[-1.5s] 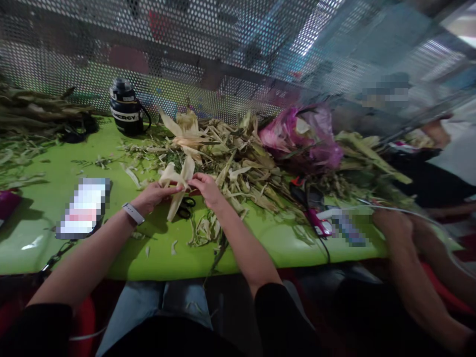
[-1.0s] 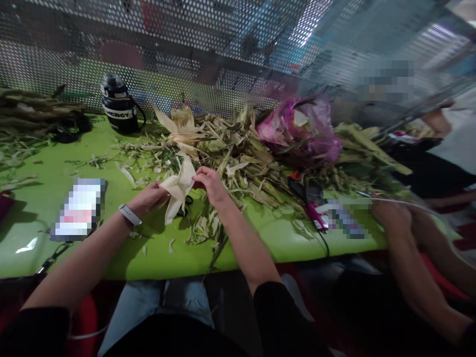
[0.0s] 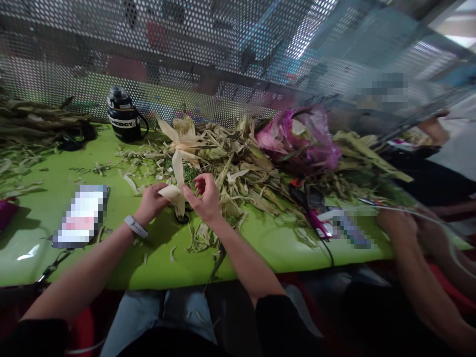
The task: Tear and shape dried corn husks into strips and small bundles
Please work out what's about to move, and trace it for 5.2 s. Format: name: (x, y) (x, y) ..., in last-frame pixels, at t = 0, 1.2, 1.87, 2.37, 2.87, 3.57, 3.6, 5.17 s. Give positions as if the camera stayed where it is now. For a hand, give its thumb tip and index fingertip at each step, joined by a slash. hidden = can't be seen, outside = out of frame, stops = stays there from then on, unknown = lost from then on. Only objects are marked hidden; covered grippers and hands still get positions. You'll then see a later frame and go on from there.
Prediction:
pale dried corn husk: (176, 192) (167, 180) (177, 188) (181, 192) (180, 195) (181, 201) (181, 202) hidden
left hand: (176, 198)/(173, 197) (167, 191)/(168, 184) (173, 194)/(173, 190) (179, 200)/(177, 194) unknown
right hand: (186, 189)/(194, 181) (185, 187)/(184, 183) (182, 193)/(185, 178) (180, 191)/(182, 188) (182, 199)/(179, 196) (183, 206)/(179, 202) (183, 206)/(179, 202) (245, 164)/(245, 168)

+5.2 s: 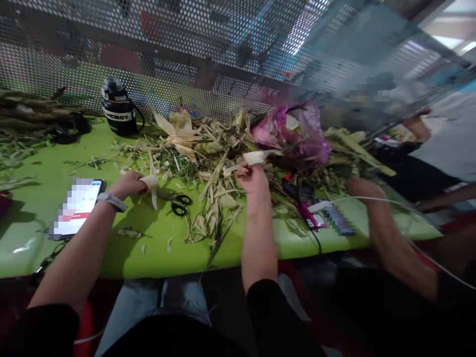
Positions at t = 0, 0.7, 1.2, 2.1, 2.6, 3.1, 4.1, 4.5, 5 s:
pale dried corn husk: hidden (169, 189) (171, 186) (172, 187) (163, 178) (167, 183) (163, 184) (159, 187) (164, 192)
narrow corn husk strip: hidden hidden hidden hidden hidden (198, 193) (178, 203) stops
right hand: (240, 157)/(240, 161) (171, 196)/(174, 196) (174, 194)/(176, 193) (177, 194)/(177, 197) (198, 179)/(196, 180) (191, 184)/(194, 183) (179, 189)/(181, 185) (183, 195)/(186, 194) (177, 194)/(183, 192)

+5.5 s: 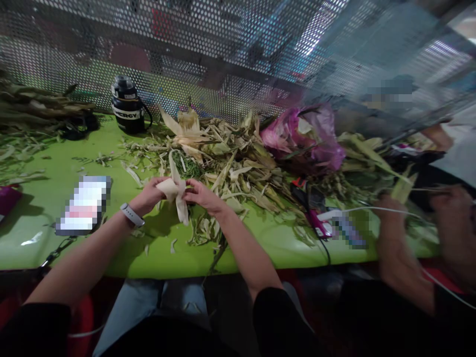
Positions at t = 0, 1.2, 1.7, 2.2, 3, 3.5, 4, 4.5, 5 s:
pale dried corn husk: (170, 186) (157, 165) (176, 179) (176, 177) (175, 186) (178, 187) (189, 177) (187, 176) (188, 180)
left hand: (177, 189)/(175, 185) (158, 171)/(165, 167) (177, 183)/(186, 177) (159, 166)/(166, 166) (167, 169)/(170, 168) (153, 161)/(154, 161) (154, 162)/(157, 164) (183, 183)/(179, 187) (183, 183)/(179, 184)
right hand: (178, 200)/(180, 190) (181, 193)/(187, 194) (178, 194)/(180, 191) (184, 192)/(187, 190) (181, 201)/(182, 196) (188, 199)/(185, 195) (190, 187)/(192, 186) (185, 184)/(191, 178) (188, 180)/(191, 179)

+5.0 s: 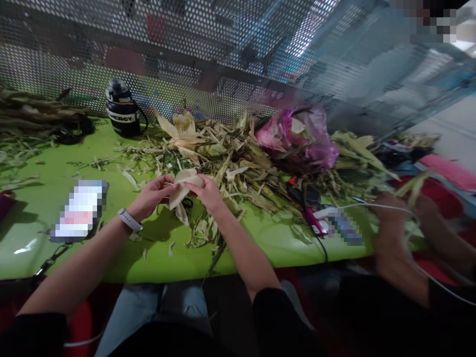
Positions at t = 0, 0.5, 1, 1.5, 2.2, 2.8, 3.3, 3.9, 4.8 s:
pale dried corn husk: (184, 182) (184, 188) (183, 194) (190, 185) (189, 196) (182, 199) (176, 196) (219, 167) (199, 188)
left hand: (180, 186)/(175, 186) (182, 189)/(179, 178) (184, 191)/(181, 182) (168, 183)/(169, 180) (182, 194)/(178, 197) (180, 195)/(175, 197) (168, 194)/(168, 197) unknown
right hand: (184, 183)/(188, 182) (183, 184)/(186, 184) (186, 180)/(184, 188) (191, 176)/(195, 188) (182, 188)/(184, 190) (182, 191)/(185, 193) (180, 192)/(180, 192) (218, 168)/(223, 171) (196, 180)/(190, 188)

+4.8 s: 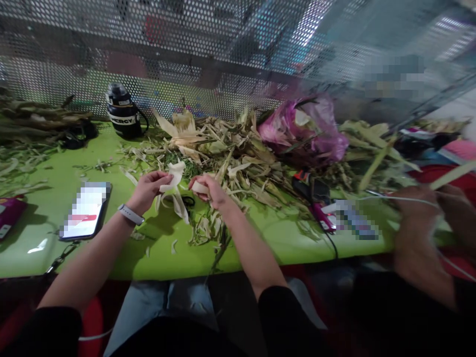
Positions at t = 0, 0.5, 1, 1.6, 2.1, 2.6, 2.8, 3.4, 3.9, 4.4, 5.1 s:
pale dried corn husk: (199, 186) (185, 190) (185, 191) (175, 196) (186, 187) (198, 177) (191, 183) (200, 180) (214, 175) (185, 191) (189, 184)
thin curled corn husk strip: hidden hidden hidden hidden hidden hidden hidden (164, 163) (177, 174) hidden hidden
left hand: (173, 178)/(170, 179) (184, 190)/(182, 191) (184, 192)/(181, 194) (178, 196)/(178, 199) (162, 168)/(161, 171) (180, 181)/(180, 177) (188, 199)/(186, 187) (167, 179)/(166, 177) (174, 184)/(172, 182) (183, 193)/(181, 191) (185, 198)/(186, 192)
right hand: (196, 179)/(191, 187) (184, 187)/(183, 187) (183, 192)/(181, 191) (180, 195)/(184, 200) unknown

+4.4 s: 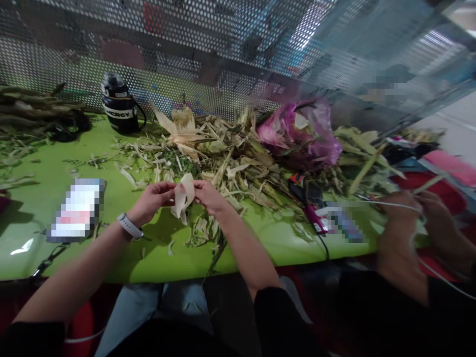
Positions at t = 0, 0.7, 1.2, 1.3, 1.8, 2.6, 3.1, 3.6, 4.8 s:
pale dried corn husk: (184, 191) (188, 184) (188, 186) (188, 186) (187, 184) (185, 187) (191, 184) (189, 175) (183, 183)
left hand: (182, 193)/(179, 190) (184, 199)/(185, 192) (186, 202)/(187, 195) (186, 202)/(187, 196) (187, 195)/(188, 199) (180, 195)/(181, 198) (176, 197)/(172, 204) (165, 183)/(161, 192) (185, 200)/(185, 205)
right hand: (179, 191)/(181, 194) (188, 179)/(189, 179) (187, 180)/(189, 178) (188, 179)/(190, 178) (190, 181)/(190, 180) (181, 186)/(184, 181) (204, 165)/(199, 169) (214, 160)/(209, 171) (184, 182)/(187, 185)

